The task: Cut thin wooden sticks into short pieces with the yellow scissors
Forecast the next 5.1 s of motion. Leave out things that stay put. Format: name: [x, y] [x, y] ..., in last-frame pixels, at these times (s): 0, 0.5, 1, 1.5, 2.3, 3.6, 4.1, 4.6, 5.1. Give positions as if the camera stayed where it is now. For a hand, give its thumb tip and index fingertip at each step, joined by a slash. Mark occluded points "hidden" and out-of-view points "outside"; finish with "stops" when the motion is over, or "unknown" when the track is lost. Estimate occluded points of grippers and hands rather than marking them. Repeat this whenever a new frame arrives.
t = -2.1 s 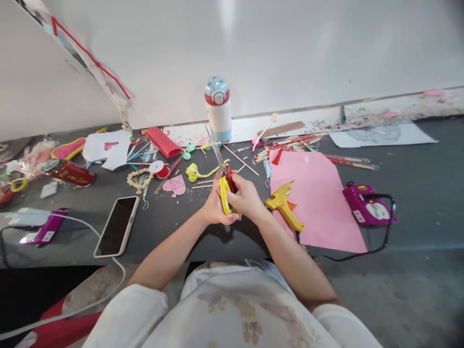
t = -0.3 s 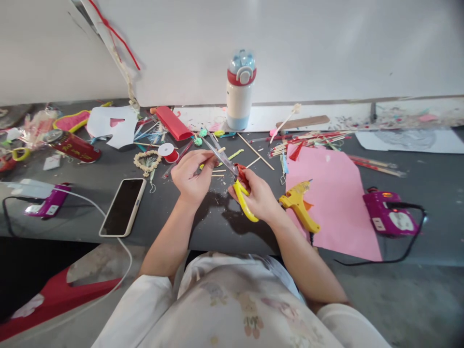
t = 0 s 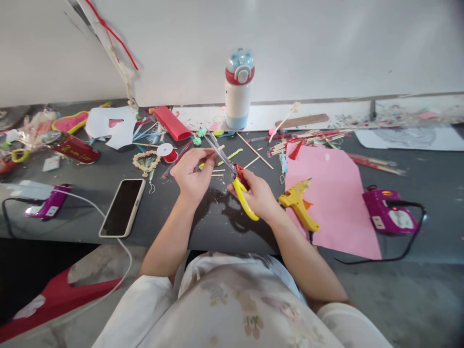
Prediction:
yellow and red scissors: [233, 173] [251, 162] [248, 161] [247, 160] [233, 172] [247, 165] [242, 162] stops
left hand: [215, 155]/[216, 153] [257, 217]/[250, 158] [261, 215]/[247, 161] [256, 213]/[249, 160] [214, 157]/[216, 160] [260, 214]/[252, 157] [255, 209]/[252, 158] [254, 207]/[246, 156] [234, 185]/[226, 141]
right hand: [229, 189]/[241, 187] [240, 174]/[244, 178] [238, 175]/[240, 176] [239, 174]/[240, 175] [231, 186]/[237, 179] [236, 176]/[235, 174] [233, 181]/[234, 175] [232, 183]/[234, 178] [236, 179]/[239, 175]

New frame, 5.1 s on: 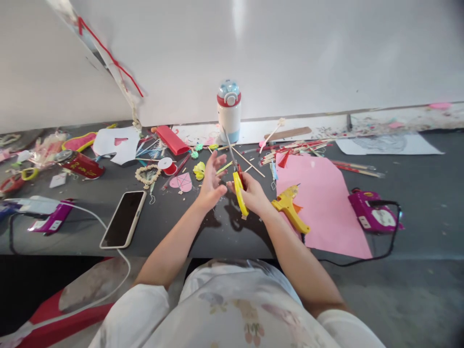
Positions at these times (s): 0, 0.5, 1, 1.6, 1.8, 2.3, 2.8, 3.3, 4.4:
yellow and red scissors: [235, 170] [227, 177] [227, 180] [228, 180] [228, 180] [237, 172] stops
short thin wooden stick: hidden [213, 161] [215, 163] [216, 162] [217, 160] [231, 150] hidden hidden hidden
left hand: [226, 190]/[219, 153] [210, 166]/[210, 167] [208, 169]/[211, 176] [211, 168]/[213, 171] [211, 166]/[212, 162] [249, 219]/[240, 165] [252, 220]/[243, 170] [250, 214]/[237, 168] [250, 215]/[237, 169]

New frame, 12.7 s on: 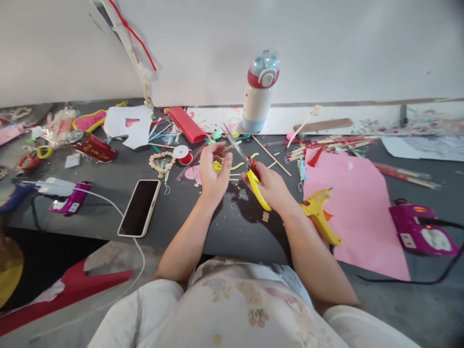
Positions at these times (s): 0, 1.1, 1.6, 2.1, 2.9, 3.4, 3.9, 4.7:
yellow and red scissors: [247, 166] [245, 169] [249, 166] [254, 162] [254, 160] [243, 167] [244, 168] [259, 159]
left hand: [231, 156]/[224, 144] [225, 157]/[228, 160] [252, 175]/[242, 148] [274, 208]/[255, 159] [270, 204]/[255, 154] [228, 156]/[228, 156] [226, 157]/[229, 162] [259, 186]/[248, 151]

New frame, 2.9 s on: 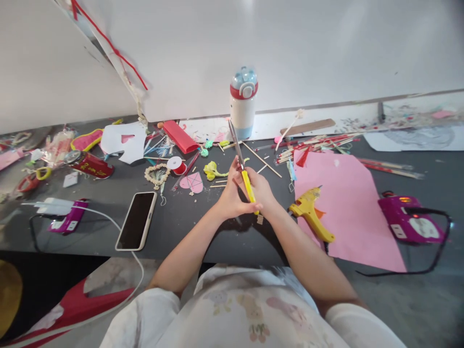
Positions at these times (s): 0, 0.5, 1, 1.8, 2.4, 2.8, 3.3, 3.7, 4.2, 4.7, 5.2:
yellow and red scissors: [242, 166] [234, 173] [234, 174] [248, 164] [240, 167] [240, 168] [238, 170] [235, 174] stops
left hand: [259, 207]/[243, 160] [218, 164]/[218, 164] [215, 165]/[219, 170] [247, 190]/[236, 158] [263, 209]/[241, 164] [263, 208]/[241, 165] [222, 166]/[216, 156] [217, 166]/[221, 167] stops
right hand: [235, 176]/[239, 180] [231, 184]/[240, 182] [230, 186]/[239, 181] [239, 171]/[245, 178] [232, 178]/[236, 180] [233, 177]/[237, 180] [235, 180]/[243, 175] [232, 184]/[241, 177] stops

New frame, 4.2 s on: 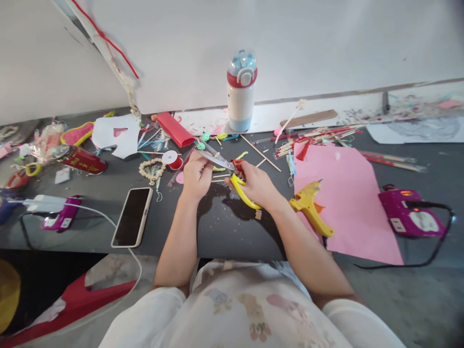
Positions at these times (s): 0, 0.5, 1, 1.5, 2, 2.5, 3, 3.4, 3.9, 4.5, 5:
yellow and red scissors: [232, 169] [233, 169] [232, 169] [243, 160] [238, 163] [238, 162] [232, 168] [232, 168] [232, 170] [239, 162] [238, 164]
left hand: [214, 160]/[216, 163] [213, 159]/[216, 161] [214, 159]/[217, 163] [248, 190]/[240, 154] [256, 202]/[242, 158] [250, 196]/[242, 154] [213, 160]/[216, 160] [213, 160]/[216, 165] [212, 158]/[213, 164] [255, 203]/[246, 156] [259, 201]/[241, 156]
right hand: [228, 180]/[237, 175] [228, 180]/[237, 173] [229, 179]/[239, 177] [235, 168]/[241, 172] [229, 174]/[231, 173] [232, 172]/[236, 170] [228, 178]/[239, 171] [227, 180]/[236, 168] [227, 180]/[238, 180] [231, 170]/[236, 174] [229, 172]/[232, 176]

